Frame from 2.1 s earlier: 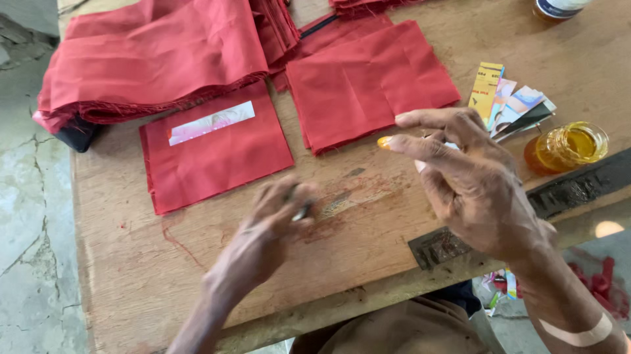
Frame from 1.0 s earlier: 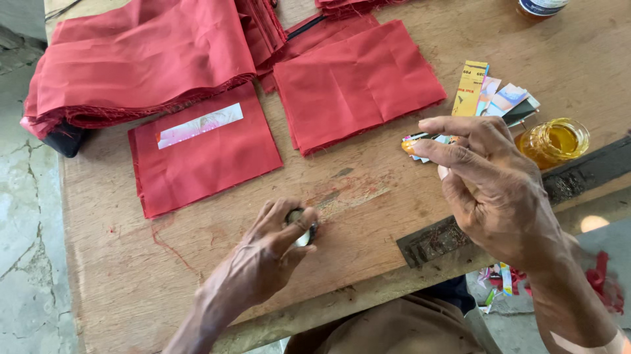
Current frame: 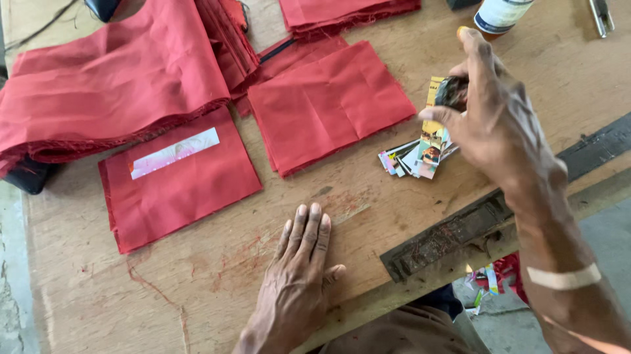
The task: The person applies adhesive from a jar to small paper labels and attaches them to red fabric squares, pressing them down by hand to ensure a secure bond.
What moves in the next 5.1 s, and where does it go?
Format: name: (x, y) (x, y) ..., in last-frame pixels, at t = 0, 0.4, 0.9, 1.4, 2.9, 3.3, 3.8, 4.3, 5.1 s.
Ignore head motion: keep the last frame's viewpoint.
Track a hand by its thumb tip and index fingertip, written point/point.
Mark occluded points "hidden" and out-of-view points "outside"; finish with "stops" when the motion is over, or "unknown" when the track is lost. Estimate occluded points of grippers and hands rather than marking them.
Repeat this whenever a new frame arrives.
dark lump of dried glue: (453, 93) (438, 73) hidden hidden (446, 49) stops
left hand: (342, 261)/(323, 214) (361, 269)/(340, 225) (374, 240)/(358, 196) (369, 233)/(361, 191) (398, 200)/(412, 177) (479, 189)/(488, 155) (407, 200)/(424, 180) (369, 183)/(402, 176) (366, 185)/(402, 180)
right hand: (431, 114)/(469, 30) (426, 86)/(461, 29) (423, 56)/(446, 7) (409, 39)/outside (514, 169)/(535, 124) (484, 219)/(507, 162) (455, 199)/(473, 159) (442, 196)/(477, 136) (443, 205)/(450, 152)

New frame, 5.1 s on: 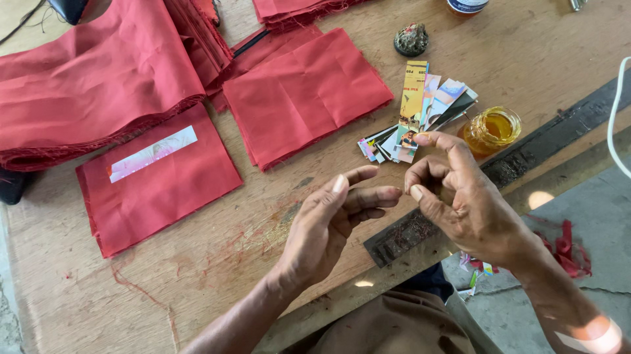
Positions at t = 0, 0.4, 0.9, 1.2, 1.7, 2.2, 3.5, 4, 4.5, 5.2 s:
left hand: (336, 178)/(373, 171) (333, 174)/(370, 167) (375, 205)/(392, 182) (361, 199)/(382, 174) (365, 200)/(382, 171) (357, 177)/(391, 180) (380, 193)/(416, 179) (362, 178)/(413, 178) (384, 200)/(412, 184) (392, 189)/(392, 186)
right hand: (413, 193)/(418, 141) (415, 196)/(429, 144) (392, 199)/(407, 149) (406, 195)/(420, 146) (406, 208)/(421, 149) (463, 173)/(476, 141) (428, 180)/(465, 136) (427, 181)/(458, 134) (420, 186)/(447, 137) (452, 189)/(453, 152)

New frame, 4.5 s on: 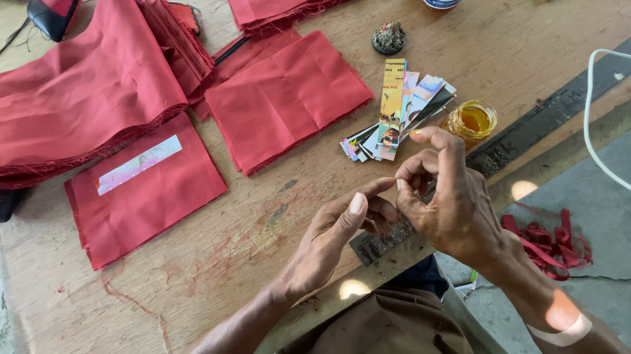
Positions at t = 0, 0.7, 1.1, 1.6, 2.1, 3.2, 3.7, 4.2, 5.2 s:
yellow and white printed paper strip: (391, 108) (391, 108) (396, 99) (385, 91) (382, 100) (415, 210) (416, 216) stops
left hand: (357, 198)/(391, 182) (372, 188)/(374, 185) (404, 133)/(379, 118) (371, 117)/(369, 97) (373, 124)/(378, 114) (393, 232)/(396, 217) (396, 243)/(394, 224) stops
right hand: (398, 183)/(419, 134) (428, 185)/(427, 149) (442, 249)/(432, 194) (461, 218)/(449, 172) (447, 251)/(452, 175) (487, 173)/(481, 122) (489, 154)/(476, 109) (530, 154)/(550, 122) (450, 266)/(460, 187)

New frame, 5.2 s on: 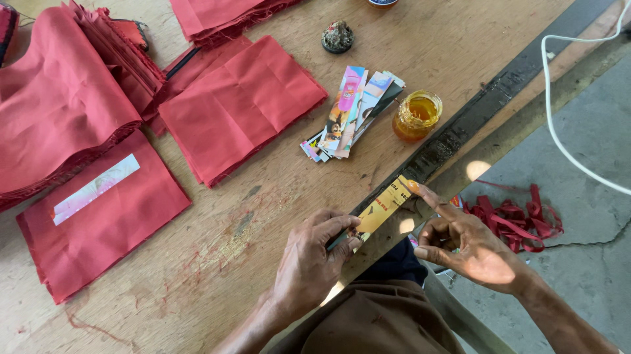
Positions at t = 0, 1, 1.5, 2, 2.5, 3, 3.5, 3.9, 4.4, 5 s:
yellow and white printed paper strip: (375, 212) (369, 217) (369, 217) (369, 217) (369, 217) (367, 218) (367, 221) (371, 215) (373, 205) (401, 198)
left hand: (358, 243)/(357, 222) (314, 232)/(315, 219) (312, 233)/(316, 222) (312, 237)/(316, 222) (300, 238)/(301, 225) (324, 264)/(315, 258) (344, 267)/(337, 252) (338, 270)/(339, 249) (341, 268)/(332, 244) (323, 260)/(320, 223)
right hand: (415, 255)/(417, 177) (368, 305)/(349, 244) (417, 252)/(418, 178) (400, 249)/(392, 180) (375, 289)/(338, 236) (384, 289)/(334, 244) (444, 231)/(405, 183) (404, 251)/(410, 200) (345, 260)/(344, 228) (410, 204)/(415, 195)

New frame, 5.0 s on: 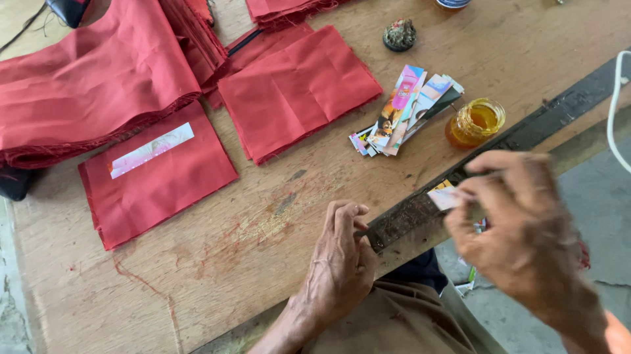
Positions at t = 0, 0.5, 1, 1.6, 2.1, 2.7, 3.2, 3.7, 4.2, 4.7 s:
yellow and white printed paper strip: (449, 197) (511, 197) (454, 208) (438, 205) (403, 213) (380, 222) (314, 226) (296, 233) (267, 200) (267, 192)
red fabric square: (299, 92) (299, 92) (299, 86) (293, 172) (286, 216) stops
left hand: (360, 245)/(364, 208) (315, 182)/(318, 164) (277, 136)/(279, 116) (270, 235)/(273, 230) (261, 294)/(270, 278) (264, 271)/(261, 248) (233, 272)/(273, 241) (244, 261)/(241, 258) (226, 224)/(218, 231) (228, 214)/(220, 221)
right hand: (460, 202)/(468, 194) (542, 198)/(537, 192) (477, 212)/(478, 193) (468, 209)/(463, 198) (430, 214)/(427, 194) (403, 228)/(395, 209) (361, 217)/(352, 208) (347, 215)/(344, 208) (307, 182)/(313, 172) (299, 175)/(307, 166)

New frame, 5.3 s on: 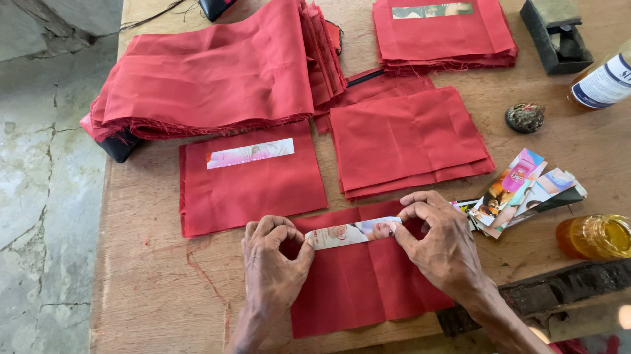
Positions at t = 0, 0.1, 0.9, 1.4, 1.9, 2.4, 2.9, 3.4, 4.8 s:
left hand: (310, 242)/(301, 247) (310, 243)/(301, 248) (295, 236)/(272, 215) (267, 229)/(243, 211) (298, 240)/(264, 209) (296, 244)/(264, 210) (291, 236)/(260, 210) (311, 249)/(265, 213) (304, 268)/(281, 230)
right hand: (388, 226)/(403, 220) (389, 225)/(402, 220) (487, 205)/(504, 176) (469, 245)/(487, 216) (421, 256)/(427, 216) (409, 256)/(419, 209) (422, 247)/(432, 204) (344, 281)/(351, 229) (412, 264)/(427, 214)

